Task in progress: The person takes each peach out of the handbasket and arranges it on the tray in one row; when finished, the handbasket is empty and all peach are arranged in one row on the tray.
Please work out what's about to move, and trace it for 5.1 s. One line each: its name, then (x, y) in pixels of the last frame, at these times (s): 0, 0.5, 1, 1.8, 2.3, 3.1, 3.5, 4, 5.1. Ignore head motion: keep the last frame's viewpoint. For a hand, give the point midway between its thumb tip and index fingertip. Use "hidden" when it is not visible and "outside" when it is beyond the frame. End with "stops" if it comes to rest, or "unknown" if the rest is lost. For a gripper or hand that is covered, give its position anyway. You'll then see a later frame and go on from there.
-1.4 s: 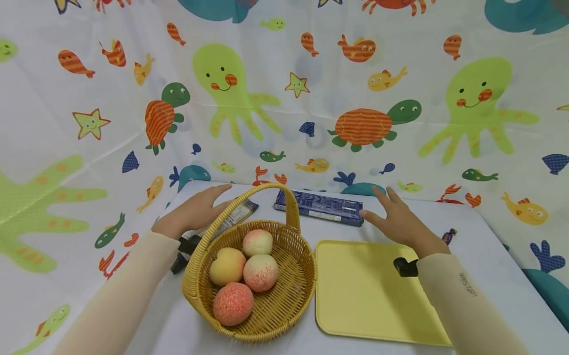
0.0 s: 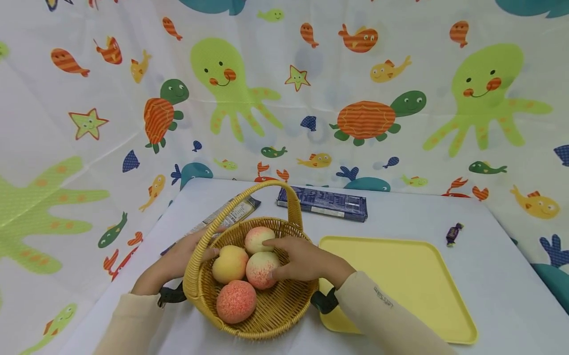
pink and pale green speckled peach: (263, 270) (264, 270) (262, 270) (272, 276) (277, 282) (280, 278) (289, 266) (309, 254) (335, 261)
right hand: (260, 261) (260, 264) (254, 268) (266, 274) (266, 281) (270, 279) (280, 267) (302, 254) (328, 258)

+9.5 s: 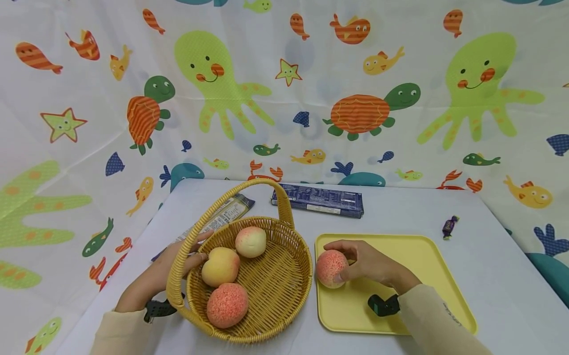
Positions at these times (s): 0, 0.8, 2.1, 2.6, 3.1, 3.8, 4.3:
cream peach with pink blush: (251, 242) (251, 242) (251, 242) (251, 242) (250, 242) (253, 250) (255, 253)
right hand: (324, 264) (325, 264) (314, 236) (252, 236) (234, 234) (239, 244) (241, 250)

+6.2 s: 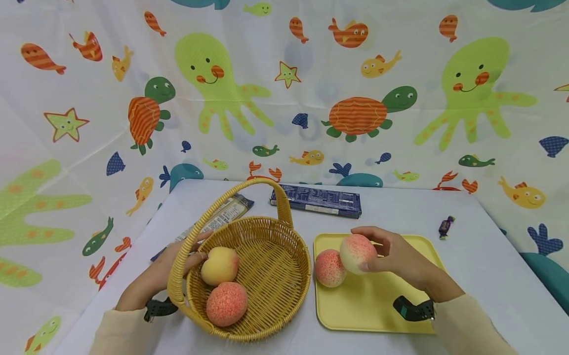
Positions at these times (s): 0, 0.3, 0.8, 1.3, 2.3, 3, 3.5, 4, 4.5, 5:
cream peach with pink blush: (358, 254) (363, 258) (365, 262) (366, 266) stops
right hand: (351, 249) (356, 253) (359, 257) (359, 261) (358, 266) (358, 266) (357, 266) (357, 265) stops

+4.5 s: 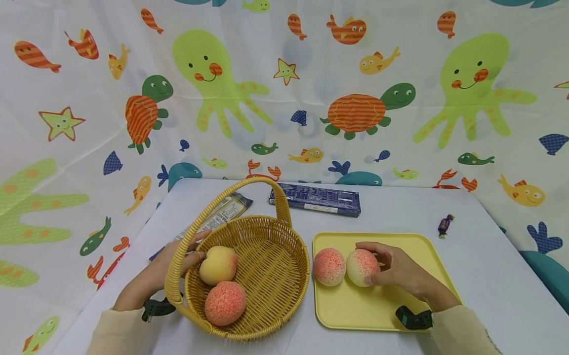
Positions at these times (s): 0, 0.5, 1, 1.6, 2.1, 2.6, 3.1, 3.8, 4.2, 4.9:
right hand: (356, 263) (357, 260) (354, 241) (280, 250) (230, 282) (213, 299) (213, 302) (219, 310) (222, 302) (220, 300)

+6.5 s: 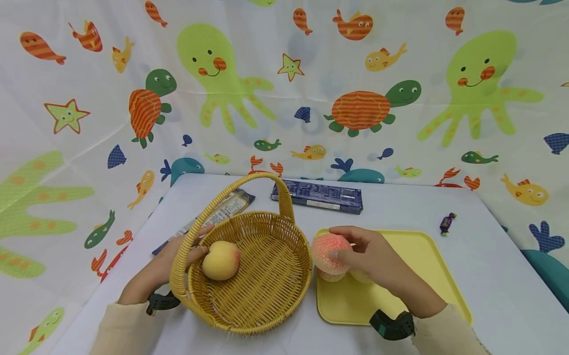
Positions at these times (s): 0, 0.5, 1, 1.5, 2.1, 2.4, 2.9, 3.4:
reddish pink peach: (332, 253) (372, 251) (392, 250) (397, 256) (396, 260) stops
right hand: (325, 243) (368, 236) (391, 235) (395, 242) (394, 248) stops

